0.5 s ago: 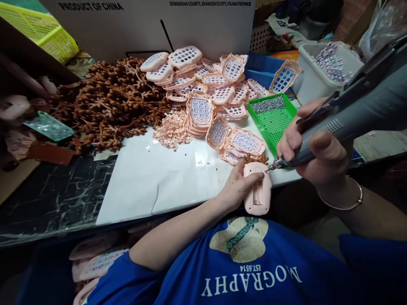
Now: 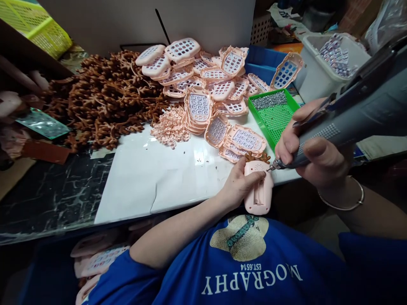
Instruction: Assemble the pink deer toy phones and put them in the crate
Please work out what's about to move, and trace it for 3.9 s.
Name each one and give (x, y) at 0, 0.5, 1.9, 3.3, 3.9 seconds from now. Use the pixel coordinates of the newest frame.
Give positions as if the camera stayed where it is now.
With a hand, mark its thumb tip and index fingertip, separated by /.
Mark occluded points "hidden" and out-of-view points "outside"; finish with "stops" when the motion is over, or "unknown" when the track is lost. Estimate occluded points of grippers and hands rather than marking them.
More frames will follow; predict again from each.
gray electric screwdriver: (359, 106) (378, 103) (383, 56) (379, 45) (349, 55)
pink deer toy phone: (258, 187) (258, 189) (253, 189) (260, 205) (235, 169)
left hand: (267, 172)/(259, 161) (269, 173)/(259, 163) (260, 182)/(257, 169) (264, 210)/(272, 195) (244, 177)/(247, 163)
right hand: (306, 145)/(300, 119) (303, 143)/(296, 125) (343, 56)/(335, 58) (326, 64)/(333, 64) (302, 76)/(306, 78)

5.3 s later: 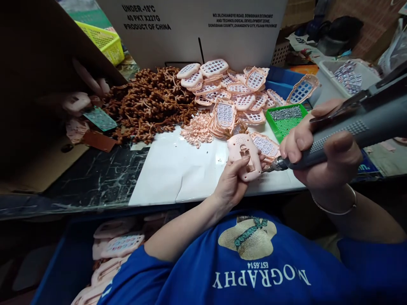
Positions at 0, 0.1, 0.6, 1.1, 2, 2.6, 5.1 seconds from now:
gray electric screwdriver: (359, 125) (360, 124) (352, 117) (354, 137) (370, 78) (399, 67) hidden
pink deer toy phone: (245, 157) (244, 157) (246, 157) (246, 159) (250, 154) (246, 155) (204, 197)
left hand: (252, 157)/(252, 147) (252, 157)/(252, 147) (257, 161)/(258, 152) (254, 157)/(253, 145) (259, 155)/(257, 145) (254, 154)/(255, 146) (207, 179)/(215, 186)
right hand: (331, 137)/(321, 117) (331, 136)/(319, 117) (316, 133)/(308, 119) (296, 158)/(302, 143) (326, 93)/(328, 94) (340, 80)/(343, 83) (209, 193)/(200, 186)

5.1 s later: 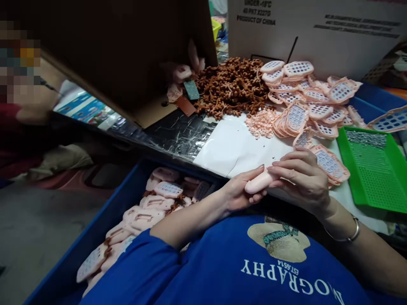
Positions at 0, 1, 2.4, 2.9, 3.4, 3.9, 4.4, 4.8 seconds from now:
pink phone back shell: hidden hidden (146, 21) (277, 121) (271, 151) (276, 152) stops
green and brown circuit board: hidden hidden hidden (279, 158) (282, 177) (279, 168) (261, 163) (260, 158)
left hand: (262, 167)/(271, 176) (175, 202)/(174, 203) (133, 14)/(140, 27) (251, 111)/(251, 110) (256, 146)/(249, 137) (282, 189)/(291, 175) (256, 161)/(253, 158) (261, 148)/(253, 151)
right hand: (270, 179)/(269, 170) (271, 190)/(264, 187) (270, 188)/(264, 187) (291, 169)/(278, 158) (295, 185)/(289, 176) (292, 178)/(281, 180) (288, 183)/(280, 176) (280, 184)/(277, 182)

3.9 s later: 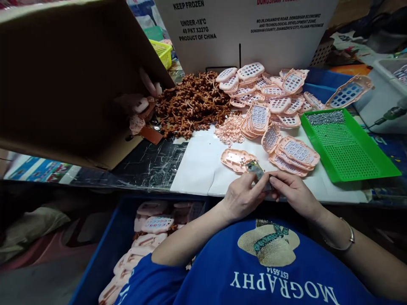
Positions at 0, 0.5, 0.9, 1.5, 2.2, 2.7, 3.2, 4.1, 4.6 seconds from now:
pink phone back shell: (238, 161) (238, 161) (238, 161) (238, 161) (238, 161) (238, 161) (238, 161) (252, 173) (252, 174)
green and brown circuit board: (256, 171) (237, 172) (233, 168) (231, 168) (227, 166) (226, 166) (236, 169) (274, 163) (273, 172)
left hand: (265, 191)/(268, 175) (230, 172)/(229, 168) (231, 157)/(226, 162) (222, 161)/(219, 166) (221, 161)/(218, 163) (220, 161)/(217, 163) (232, 167)/(232, 167) (256, 178)/(255, 174) (254, 182)/(252, 183)
right hand: (269, 179)/(262, 182) (269, 183)/(260, 178) (263, 186)/(260, 184) (260, 174)/(257, 174) (252, 179)/(252, 177) (253, 180)/(253, 181) (240, 179)/(236, 160) (268, 171)/(270, 170) (270, 178)/(271, 177)

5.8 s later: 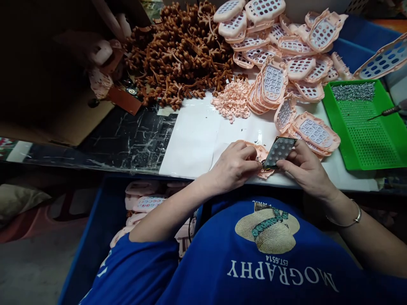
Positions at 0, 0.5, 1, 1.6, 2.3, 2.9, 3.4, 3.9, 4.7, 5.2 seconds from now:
pink phone back shell: (259, 158) (256, 156) (255, 156) (255, 156) (254, 157) (254, 156) (254, 156) (254, 156) (248, 161) (251, 170)
green and brown circuit board: (279, 152) (276, 154) (273, 152) (272, 151) (269, 152) (269, 149) (270, 152) (269, 152) (255, 153) (253, 169)
left hand: (258, 167)/(260, 169) (257, 174)/(259, 170) (256, 175)/(259, 169) (256, 174)/(260, 168) (257, 175)/(260, 169) (257, 173)/(259, 168) (256, 174)/(261, 168) (257, 174)/(259, 169) (244, 170)/(246, 139) (253, 187)/(240, 145)
right hand: (277, 161)/(276, 146) (277, 160)/(274, 135) (275, 157)/(272, 129) (275, 157)/(271, 129) (273, 157)/(266, 131) (273, 154)/(267, 133) (273, 156)/(266, 134) (272, 157)/(264, 135) (263, 154)/(256, 147) (259, 170)/(251, 165)

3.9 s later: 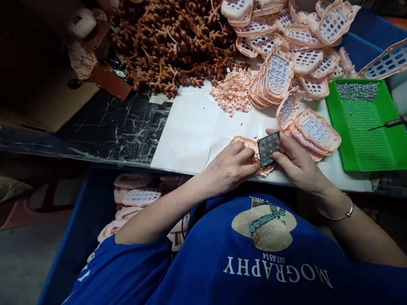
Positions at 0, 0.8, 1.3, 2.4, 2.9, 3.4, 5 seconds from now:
gray electric screwdriver: (399, 122) (399, 122) (399, 122) (399, 122) (399, 122) (399, 122) outside
pink phone back shell: (253, 152) (247, 158) (249, 167) (245, 168) (256, 165) (262, 166) (287, 166)
green and brown circuit board: (269, 149) (255, 149) (251, 166) (251, 166) (256, 162) (260, 164) (287, 166)
left hand: (255, 171)/(258, 166) (243, 167)/(247, 134) (251, 184)/(241, 140) (247, 184)/(234, 139) (260, 183)/(262, 167) (259, 177)/(264, 167) (284, 176)/(289, 171)
right hand: (272, 154)/(265, 131) (263, 151)/(256, 144) (259, 167)/(250, 162) (258, 176)/(252, 161) (255, 172)/(253, 160) unknown

